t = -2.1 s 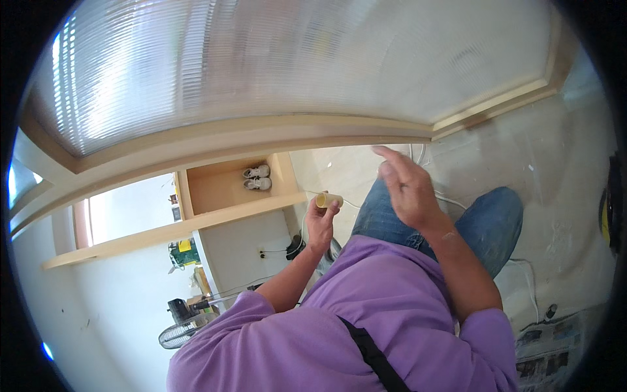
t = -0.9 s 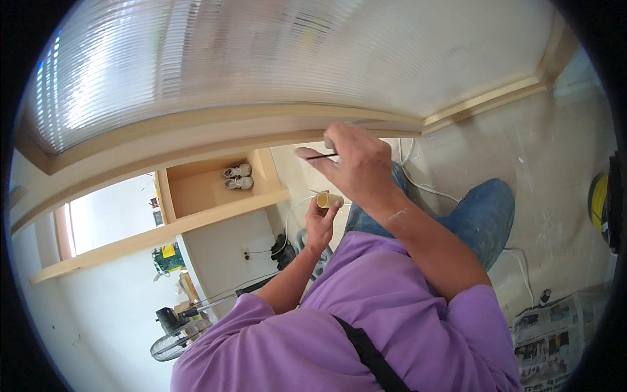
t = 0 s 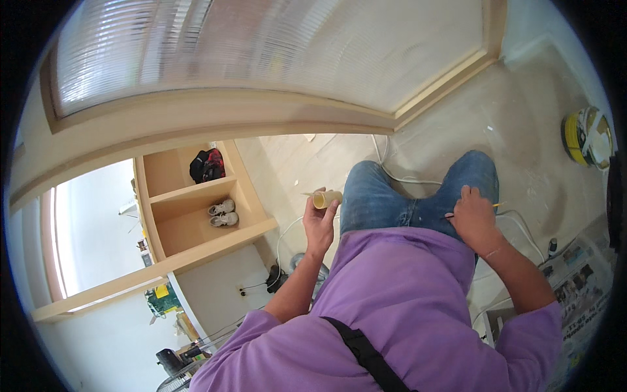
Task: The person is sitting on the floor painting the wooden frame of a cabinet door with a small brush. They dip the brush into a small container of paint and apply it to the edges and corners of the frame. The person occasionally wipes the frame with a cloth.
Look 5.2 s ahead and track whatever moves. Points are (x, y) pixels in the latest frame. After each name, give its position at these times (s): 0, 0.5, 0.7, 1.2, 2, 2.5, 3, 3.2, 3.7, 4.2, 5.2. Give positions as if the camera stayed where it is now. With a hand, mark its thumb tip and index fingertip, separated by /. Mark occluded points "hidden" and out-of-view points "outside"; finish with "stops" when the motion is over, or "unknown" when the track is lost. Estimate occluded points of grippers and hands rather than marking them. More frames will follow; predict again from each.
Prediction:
small jar of yellow paint: (324, 199) (345, 190) (353, 193) (357, 198) (355, 188) (325, 203) (331, 211) (334, 212) (340, 212) stops
thin black paintbrush with yellow tip: (472, 210) (419, 216) (386, 216) (367, 210) (367, 237) (401, 175) (396, 174) (413, 150) (354, 159) (340, 156) (340, 156)
left hand: (336, 201)/(325, 189) (361, 198)/(347, 177) (363, 201)/(351, 180) (366, 207)/(354, 185) (362, 198)/(348, 178) (338, 207)/(329, 194) (343, 215)/(334, 201) (346, 217)/(338, 204) (352, 214)/(343, 202) stops
right hand: (449, 217)/(460, 207) (400, 215)/(401, 210) (365, 223)/(366, 211) (357, 214)/(357, 207) (361, 233)/(353, 223) (384, 172)/(384, 168) (389, 198)/(382, 175) (407, 168)/(401, 153) (358, 165)/(357, 161) (342, 162)/(342, 164) (340, 160)/(342, 161)

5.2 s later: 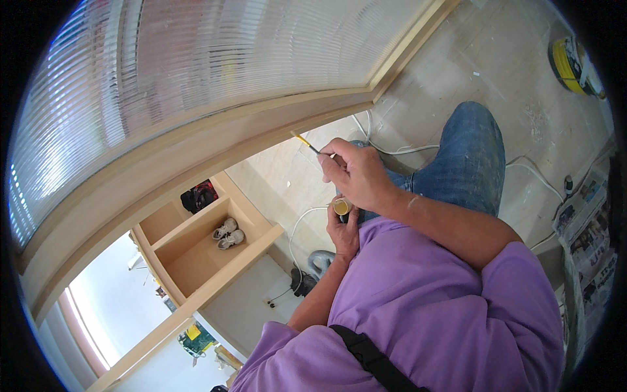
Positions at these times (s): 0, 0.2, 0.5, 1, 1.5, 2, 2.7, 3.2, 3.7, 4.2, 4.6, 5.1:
thin black paintbrush with yellow tip: (321, 154) (321, 153) (328, 149) (326, 151) (333, 149) (329, 154) (328, 153) (319, 157) (319, 157) (321, 152) (320, 155) (311, 158)
right hand: (322, 160)/(325, 159) (324, 160)/(326, 159) (330, 156)/(332, 157) (330, 156)/(331, 158) (332, 154)/(337, 151) (327, 159)/(333, 158) (326, 158)/(331, 156) (321, 162)/(325, 160) (319, 161)/(323, 160) (320, 156)/(324, 154) (319, 161)/(325, 158) (315, 163)/(321, 160)

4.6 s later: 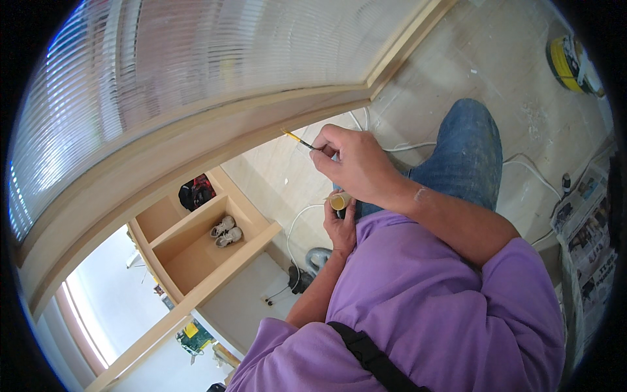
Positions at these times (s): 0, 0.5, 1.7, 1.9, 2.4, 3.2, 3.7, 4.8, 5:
thin black paintbrush with yellow tip: (316, 150) (308, 153) (310, 118) (310, 117) (348, 111) (507, 138) (358, 109) (388, 104) (484, 118)
right hand: (316, 156)/(322, 153) (312, 158)/(318, 155) (280, 140)/(310, 120) (280, 138)/(309, 114) (330, 119)/(343, 101) (489, 132)/(495, 123) (340, 105)/(320, 97) (382, 102)/(370, 89) (470, 114)/(475, 114)

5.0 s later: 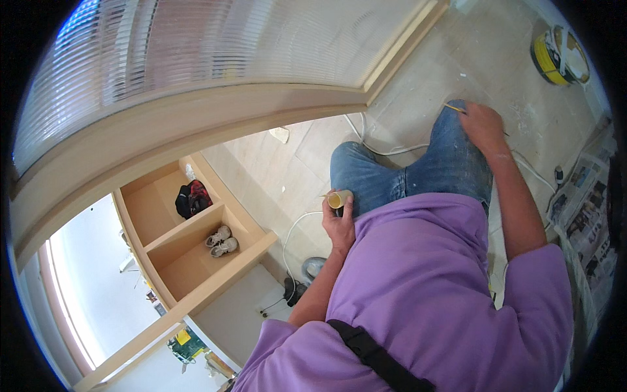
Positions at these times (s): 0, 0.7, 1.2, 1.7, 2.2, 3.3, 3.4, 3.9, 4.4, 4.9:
small jar of yellow paint: (338, 199) (338, 185) (338, 180) (337, 177) (332, 172) (344, 170) (345, 169) (343, 169) (336, 165) (336, 191)
thin black paintbrush with yellow tip: (474, 117) (440, 108) (443, 120) (422, 148) (396, 164) (369, 159) (373, 156) (374, 152) (377, 190) (406, 116)
left hand: (350, 199)/(336, 190) (352, 186)/(334, 172) (354, 182)/(335, 166) (357, 181)/(336, 164) (354, 177)/(331, 160) (364, 177)/(337, 157) (363, 176)/(337, 157) (363, 175)/(337, 156) (354, 172)/(330, 155) (348, 193)/(335, 184)
right hand: (461, 114)/(466, 114) (442, 121)/(432, 108) (428, 124)/(414, 130) (397, 154)/(389, 148) (379, 181)/(379, 173) (353, 178)/(357, 166) (355, 173)/(360, 160) (360, 167)/(365, 156) (362, 195)/(356, 186) (394, 115)/(392, 111)

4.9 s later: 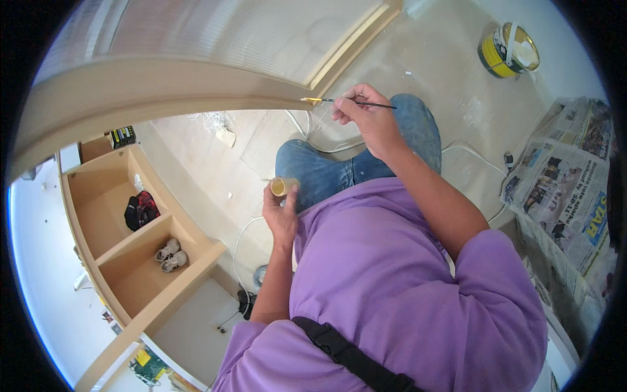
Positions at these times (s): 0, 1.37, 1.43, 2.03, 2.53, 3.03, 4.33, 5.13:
thin black paintbrush with yellow tip: (350, 102) (299, 122) (299, 123) (294, 125) stops
right hand: (338, 101)/(336, 98) (301, 124)/(302, 124) (300, 126)/(300, 125) (295, 128)/(296, 128) stops

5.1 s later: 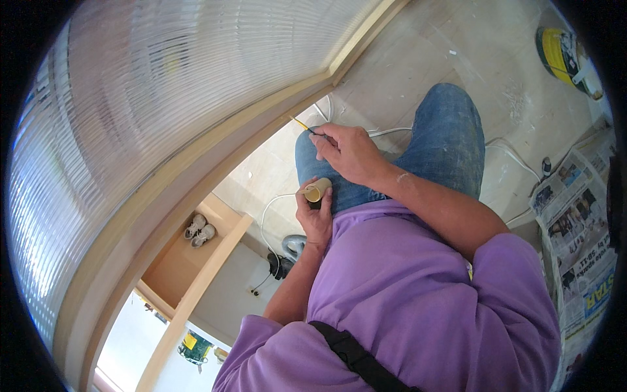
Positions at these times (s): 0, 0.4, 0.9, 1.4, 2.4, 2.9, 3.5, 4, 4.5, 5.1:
thin black paintbrush with yellow tip: (316, 134) (314, 135) (309, 141) (311, 137) (301, 146) (303, 143) (299, 148) (301, 146) (296, 149) (322, 125)
right hand: (316, 140)/(317, 137) (313, 141)/(316, 138) (309, 146)/(310, 143) (311, 146)/(313, 141) (303, 154)/(308, 147) (304, 153)/(309, 147) (301, 156)/(305, 151) (303, 155)/(308, 149) (302, 157)/(304, 149) (321, 130)/(323, 129)

